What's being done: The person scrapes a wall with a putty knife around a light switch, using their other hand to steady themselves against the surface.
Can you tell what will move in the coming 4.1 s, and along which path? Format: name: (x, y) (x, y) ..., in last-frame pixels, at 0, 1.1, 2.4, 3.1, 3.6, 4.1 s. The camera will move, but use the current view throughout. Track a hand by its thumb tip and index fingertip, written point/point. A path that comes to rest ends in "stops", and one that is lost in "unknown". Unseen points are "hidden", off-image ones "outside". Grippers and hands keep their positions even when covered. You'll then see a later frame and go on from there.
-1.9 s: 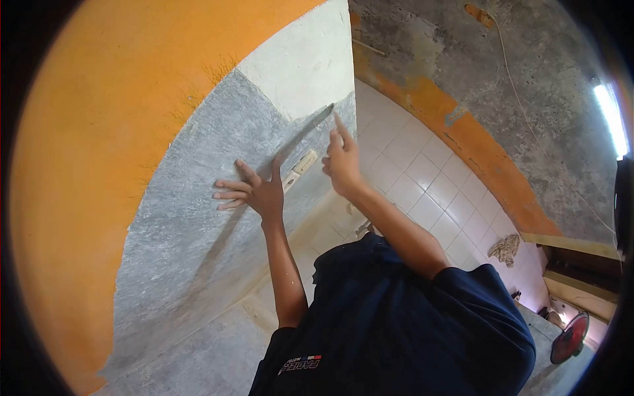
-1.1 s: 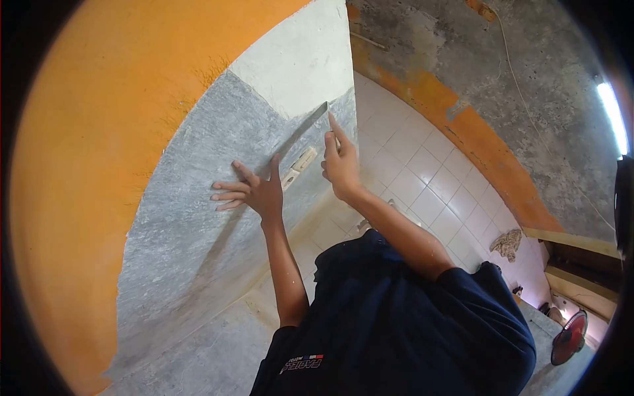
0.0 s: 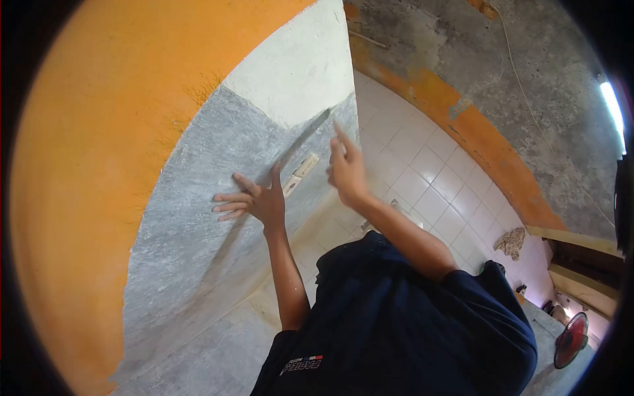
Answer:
putty knife: (335, 129) (329, 135) (336, 128) (325, 136) (343, 125) (354, 116)
right hand: (332, 140)/(333, 124) (331, 145)/(332, 129) (334, 140)/(334, 123) (330, 146)/(329, 128) (339, 136)/(339, 121) (350, 121)/(350, 110)

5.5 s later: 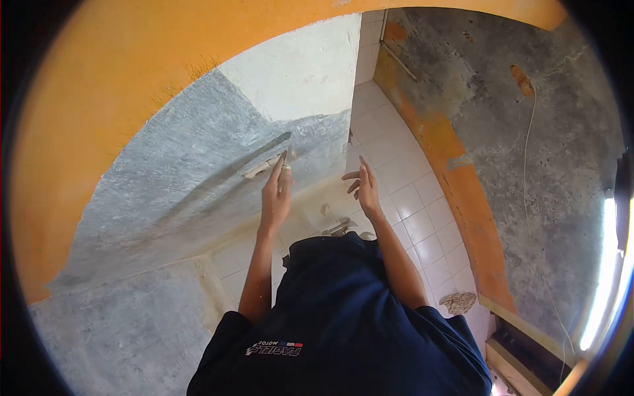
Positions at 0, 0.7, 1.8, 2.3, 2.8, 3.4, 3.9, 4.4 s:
putty knife: (288, 156) (308, 141) (345, 123) (322, 135) (319, 137) (312, 142) (308, 146) (317, 137)
left hand: (287, 171)/(285, 158) (313, 152)/(309, 134) (342, 133)/(342, 118) (322, 141)/(320, 122) (320, 148)/(316, 131) (313, 154)/(306, 133) (314, 156)/(307, 143) (323, 147)/(316, 133)
right hand: (363, 165)/(360, 157) (358, 162)/(353, 159) (366, 165)/(363, 162) (366, 164)/(365, 159) (366, 170)/(366, 166) (381, 173)/(380, 164) (370, 163)/(368, 157) (366, 163)/(365, 159)

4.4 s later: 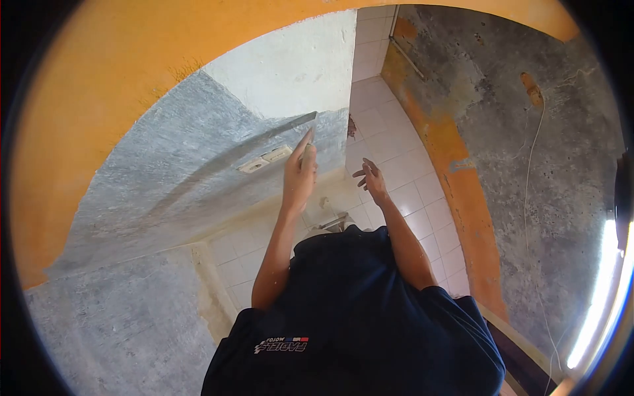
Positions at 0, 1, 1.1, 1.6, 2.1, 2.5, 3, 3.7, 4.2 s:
putty knife: (311, 137) (334, 130) (342, 125) (307, 141) (324, 135) (321, 146) (311, 164) (297, 139) (292, 140)
left hand: (316, 147)/(310, 132) (332, 141)/(327, 125) (342, 136)/(337, 120) (313, 149)/(308, 134) (325, 146)/(320, 132) (318, 156)/(312, 153) (283, 178)/(295, 172) (186, 177)/(192, 156) (202, 174)/(195, 160)
right hand: (363, 163)/(363, 158) (360, 164)/(360, 159) (360, 164)/(360, 158) (364, 162)/(364, 157) (374, 162)/(374, 156) (353, 148)/(347, 144) (303, 172)/(308, 147) (292, 147)/(301, 133) (282, 152)/(290, 139)

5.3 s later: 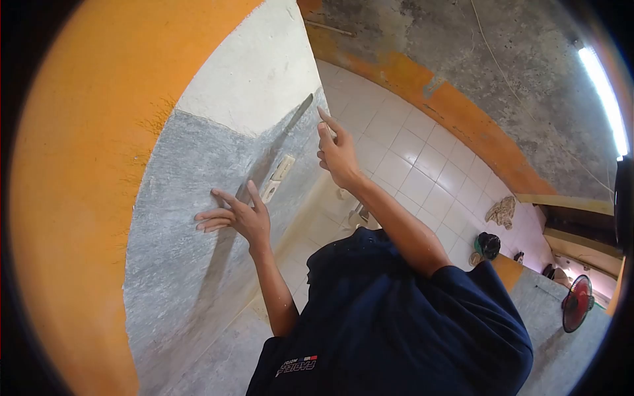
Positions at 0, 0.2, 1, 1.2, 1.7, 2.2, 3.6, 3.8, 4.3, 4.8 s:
putty knife: (320, 115) (311, 125) (317, 121) (313, 126) (309, 133) (316, 121) (312, 123) (318, 113) (313, 120) (300, 139)
right hand: (319, 124)/(318, 112) (313, 137)/(310, 122) (316, 140)/(315, 120) (315, 139)/(313, 121) (312, 140)/(313, 118) (319, 132)/(320, 111) (311, 140)/(312, 123) (316, 127)/(316, 110) (317, 133)/(316, 115) (308, 141)/(308, 122)

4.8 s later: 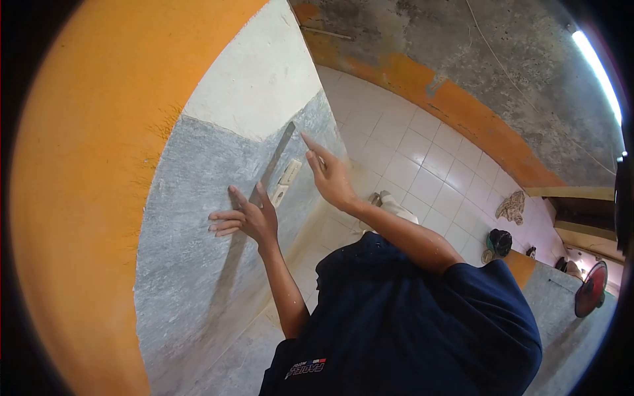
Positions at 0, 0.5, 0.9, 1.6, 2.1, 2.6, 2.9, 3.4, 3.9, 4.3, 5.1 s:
putty knife: (304, 142) (319, 120) (314, 129) (321, 116) (323, 111) (302, 143) (309, 135) (319, 118) (324, 110) (324, 114) (311, 133)
right hand: (312, 144)/(311, 125) (319, 134)/(318, 118) (317, 140)/(316, 123) (321, 134)/(320, 120) (320, 127)/(321, 111) (309, 148)/(309, 132) (313, 143)/(311, 124) (321, 133)/(319, 119) (324, 121)/(325, 105) (323, 126)/(323, 108) (309, 143)/(311, 120)

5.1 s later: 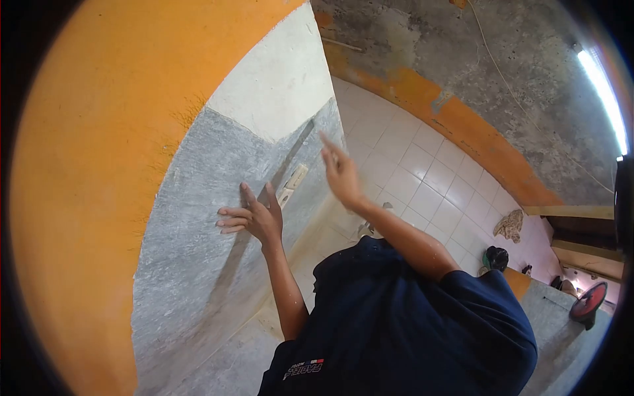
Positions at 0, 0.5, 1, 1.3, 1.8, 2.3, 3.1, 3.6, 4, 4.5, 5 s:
putty knife: (322, 139) (335, 121) (334, 120) (324, 131) (307, 151) (310, 151) (314, 143) (316, 138) (309, 148) (332, 120) (314, 145)
right hand: (320, 149)/(323, 126) (335, 132)/(336, 117) (332, 133)/(333, 119) (321, 146)/(321, 132) (307, 165)/(307, 144) (321, 151)/(321, 135) (315, 158)/(313, 140) (316, 152)/(315, 136) (313, 158)/(313, 143) (329, 132)/(330, 117) (317, 156)/(316, 135)

